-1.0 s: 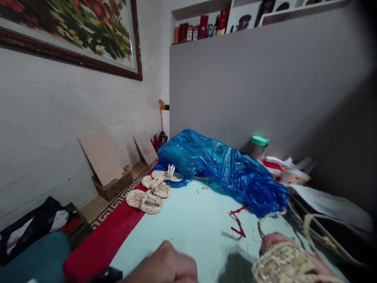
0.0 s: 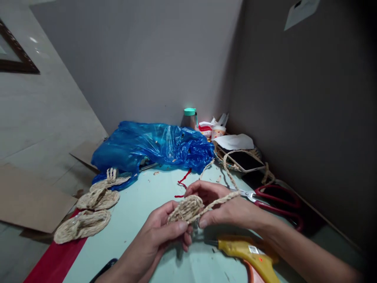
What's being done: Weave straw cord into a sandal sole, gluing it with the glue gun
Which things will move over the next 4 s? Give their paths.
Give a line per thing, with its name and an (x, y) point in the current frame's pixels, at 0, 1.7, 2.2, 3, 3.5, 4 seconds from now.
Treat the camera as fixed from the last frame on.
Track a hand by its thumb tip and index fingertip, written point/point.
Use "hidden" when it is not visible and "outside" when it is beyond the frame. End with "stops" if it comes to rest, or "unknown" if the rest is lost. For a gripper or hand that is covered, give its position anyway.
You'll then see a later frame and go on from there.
coiled straw sandal sole with trailing braided cord: (187, 211) (179, 211) (184, 206) (187, 206) (192, 225) (188, 238)
left hand: (192, 221)/(194, 215) (186, 225)/(189, 221) (184, 218)/(191, 209) (173, 199)/(171, 196) (185, 207)/(190, 209) (199, 233)/(197, 225)

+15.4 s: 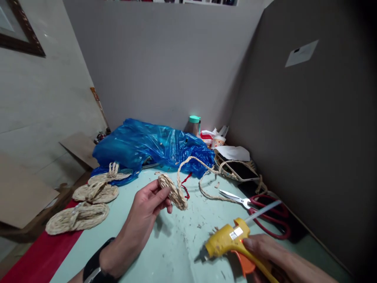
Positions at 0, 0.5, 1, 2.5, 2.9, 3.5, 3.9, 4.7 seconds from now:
coiled straw sandal sole with trailing braided cord: (173, 193) (189, 218) (194, 223) (189, 231) (191, 234) (191, 235) (191, 235) (198, 211)
left hand: (174, 186)/(173, 190) (191, 205)/(195, 200) (197, 213)/(200, 207) (194, 238)/(193, 234) (191, 239)/(195, 238) (191, 244)/(198, 239) (192, 246)/(199, 230) (203, 221)/(203, 230)

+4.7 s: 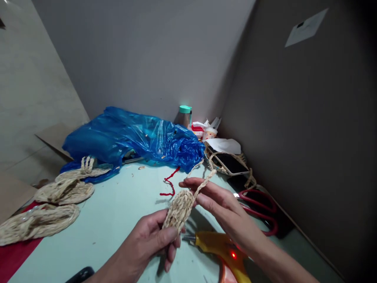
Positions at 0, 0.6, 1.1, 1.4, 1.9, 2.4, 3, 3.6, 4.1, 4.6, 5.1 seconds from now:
coiled straw sandal sole with trailing braided cord: (178, 213) (185, 223) (180, 229) (173, 229) (176, 237) (173, 245) (178, 245) (181, 255) (177, 248) (174, 255) (170, 245)
left hand: (183, 224)/(185, 232) (187, 236)/(188, 243) unknown
right hand: (195, 192)/(186, 186) (185, 245)/(175, 213) (176, 236)/(179, 237) (187, 217)/(177, 203) (181, 214)/(184, 225) (176, 229)/(185, 236) (179, 213)/(189, 228) (180, 219)/(184, 234) (176, 225)/(187, 238) (186, 211)/(187, 209) (188, 214)/(191, 218)

